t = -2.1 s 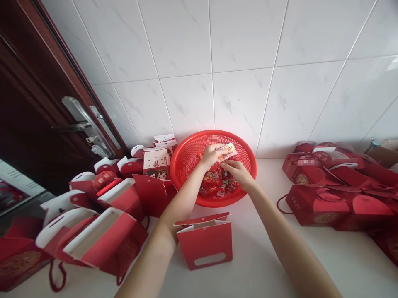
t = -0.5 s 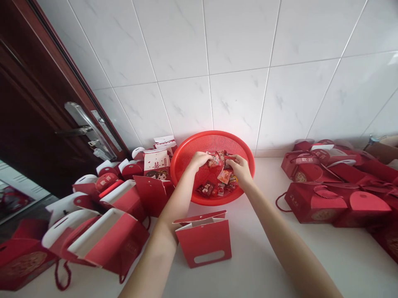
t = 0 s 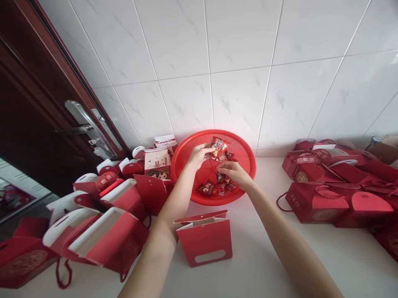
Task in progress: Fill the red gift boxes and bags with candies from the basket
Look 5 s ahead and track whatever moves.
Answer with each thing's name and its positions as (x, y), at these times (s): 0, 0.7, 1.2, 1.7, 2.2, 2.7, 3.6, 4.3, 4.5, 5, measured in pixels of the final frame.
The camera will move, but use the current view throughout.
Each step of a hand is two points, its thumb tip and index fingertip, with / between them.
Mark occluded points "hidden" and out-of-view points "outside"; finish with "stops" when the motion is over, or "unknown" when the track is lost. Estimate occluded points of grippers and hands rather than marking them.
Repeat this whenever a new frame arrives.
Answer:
large red snack packet: (218, 149) (227, 157) (230, 156) (230, 157) (233, 157) (232, 157) (231, 158) (237, 158) (238, 159) (245, 151)
left hand: (217, 150)/(216, 147) (229, 153)/(226, 155) (218, 151)/(215, 160) (208, 194)/(206, 186) (211, 168)/(212, 167) (204, 169)/(209, 163) (216, 193)/(226, 185) (221, 187)/(220, 185) stops
right hand: (216, 169)/(219, 170) (225, 154)/(225, 156) (229, 152)/(230, 156) (227, 153)/(230, 158) (231, 152)/(234, 157) (232, 153)/(233, 157) (230, 156)/(232, 159) (236, 154)/(237, 158) (239, 155)/(240, 158) (245, 150)/(246, 154)

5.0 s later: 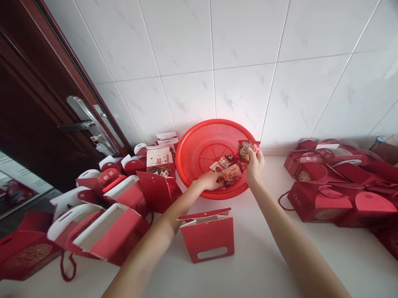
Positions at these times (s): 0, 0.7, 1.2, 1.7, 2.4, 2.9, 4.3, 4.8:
large red snack packet: (248, 150) (256, 147) (255, 147) (255, 146) (255, 146) (253, 148) (238, 150) (239, 153)
pale orange snack packet: (231, 172) (237, 165) (235, 165) (230, 164) hidden hidden (217, 170) (217, 170)
left hand: (223, 186)/(224, 183) (229, 171)/(229, 161) (233, 175)/(237, 161) (234, 169)/(233, 162) (221, 159)/(224, 153) (236, 179)/(240, 174) (231, 147)/(229, 148) (232, 152)/(231, 149)
right hand: (248, 149)/(249, 152) (257, 147)/(258, 150) (256, 148)/(258, 152) (254, 148)/(257, 152) (254, 147)/(257, 152) (253, 149)/(255, 154) (237, 148)/(240, 153) (230, 155)/(237, 154)

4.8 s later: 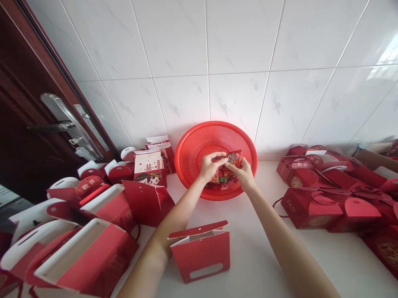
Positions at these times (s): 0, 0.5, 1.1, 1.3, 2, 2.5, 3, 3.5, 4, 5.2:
large red snack packet: (234, 159) (237, 157) (234, 157) (234, 158) (229, 160) (227, 158) (227, 155) (226, 154) (229, 150) (229, 171)
small red and white candy packet: hidden hidden (210, 168) (209, 157) (213, 159) (212, 159) (209, 156) (208, 154) (195, 149) (182, 175)
small red wrapped candy: (226, 160) (228, 158) (224, 158) (224, 159) (221, 164) (220, 163) (220, 160) (219, 160) (216, 159) (205, 179)
left hand: (228, 158)/(226, 155) (217, 171)/(220, 169) (212, 170)/(214, 170) (210, 158)/(210, 157) (217, 163)/(213, 151) (218, 165)/(213, 153) (218, 164)/(216, 153) (219, 161)/(216, 151) (203, 155)/(198, 140) (196, 182)/(194, 165)
right hand: (225, 161)/(232, 160) (230, 159)/(237, 158) (226, 159)/(234, 158) (226, 159)/(234, 158) (221, 166)/(227, 159) (220, 164)/(226, 158) (221, 161)/(224, 157) (218, 162)/(224, 155) (222, 162)/(224, 149) (210, 188)/(223, 170)

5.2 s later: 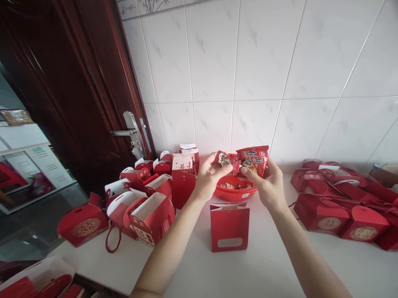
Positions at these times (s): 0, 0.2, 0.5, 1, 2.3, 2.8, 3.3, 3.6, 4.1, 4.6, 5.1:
red gift bag with window: (229, 228) (229, 228) (229, 228) (229, 228) (229, 228) (229, 228) (229, 228) (229, 228) (229, 228) (229, 228) (230, 219)
small red and white candy packet: (225, 161) (223, 159) (223, 160) (225, 165) (227, 163) (226, 164) (227, 169) (227, 167) (223, 164) (222, 216) (223, 192)
small red wrapped candy: (237, 165) (236, 165) (237, 167) (237, 170) (243, 165) (243, 166) (243, 166) (243, 165) (245, 165) (247, 169) (248, 176)
left hand: (234, 164)/(231, 157) (232, 162)/(227, 156) (233, 164)/(228, 158) (233, 174)/(231, 162) (238, 169)/(231, 160) (236, 172)/(230, 160) (239, 176)/(234, 161) (240, 174)/(237, 166) (233, 168)/(231, 163) (228, 216)/(223, 224) (229, 193)/(226, 200)
right hand: (241, 168)/(248, 161) (240, 167)/(245, 160) (240, 170)/(243, 162) (238, 172)/(245, 164) (241, 167)/(244, 170) (243, 171)/(243, 172) (241, 171)/(247, 173) (241, 171)/(249, 172) (244, 171)/(250, 171) (248, 175)/(251, 174) (252, 178)/(252, 181)

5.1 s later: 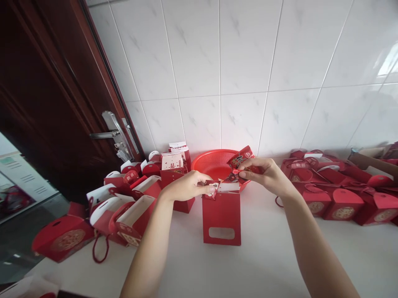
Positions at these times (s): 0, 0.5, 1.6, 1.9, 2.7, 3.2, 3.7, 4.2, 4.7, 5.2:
red gift bag with window: (222, 215) (223, 203) (223, 206) (224, 206) (225, 202) stops
large red snack packet: (242, 160) (242, 161) (232, 166) (231, 166) (244, 161) (237, 161) (245, 157) (243, 159) (230, 166) (236, 161)
small red and white candy packet: (212, 190) (215, 188) (213, 187) (213, 186) (216, 181) (224, 181) (227, 166) (230, 173) (226, 187) (223, 219)
small red wrapped candy: (236, 171) (235, 176) (224, 183) (225, 182) hidden hidden hidden hidden hidden hidden
left hand: (218, 190)/(216, 197) (220, 189)/(218, 194) (220, 185)/(213, 192) (220, 184)/(212, 193) (222, 174)/(220, 187) (230, 172)/(231, 182) (227, 172)/(228, 173) (219, 185)/(221, 186) (220, 195)/(224, 182) (221, 195)/(224, 182)
right hand: (239, 173)/(239, 175) (238, 175)/(238, 177) (232, 178)/(225, 181) (230, 179)/(225, 181) (241, 168)/(232, 166) (230, 173)/(228, 174) (236, 168)/(239, 169) (237, 170)/(237, 174) (230, 182)/(228, 188) (236, 174)/(224, 172)

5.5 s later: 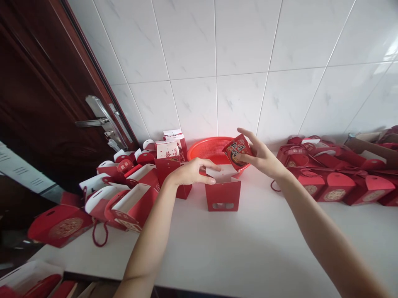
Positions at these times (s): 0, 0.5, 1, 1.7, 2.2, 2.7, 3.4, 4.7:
red gift bag with window: (223, 190) (239, 184) (232, 188) (231, 194) (235, 198) (241, 203) (233, 199) (223, 194)
large red snack packet: (238, 151) (252, 146) (249, 151) (240, 163) (241, 170) (242, 185) (229, 198) hidden
left hand: (216, 182)/(222, 171) (232, 197)/(244, 180) (230, 189)/(236, 174) (230, 177)/(227, 178) (224, 199)/(238, 179) (228, 212)/(239, 192) (227, 206)/(244, 181) (217, 199)/(235, 177)
right hand: (237, 155)/(235, 129) (250, 149)/(249, 143) (251, 154)/(245, 149) (246, 167)/(244, 160) (247, 173)/(241, 166) (247, 185)/(236, 182) (246, 193)/(241, 201) (234, 188)/(236, 200)

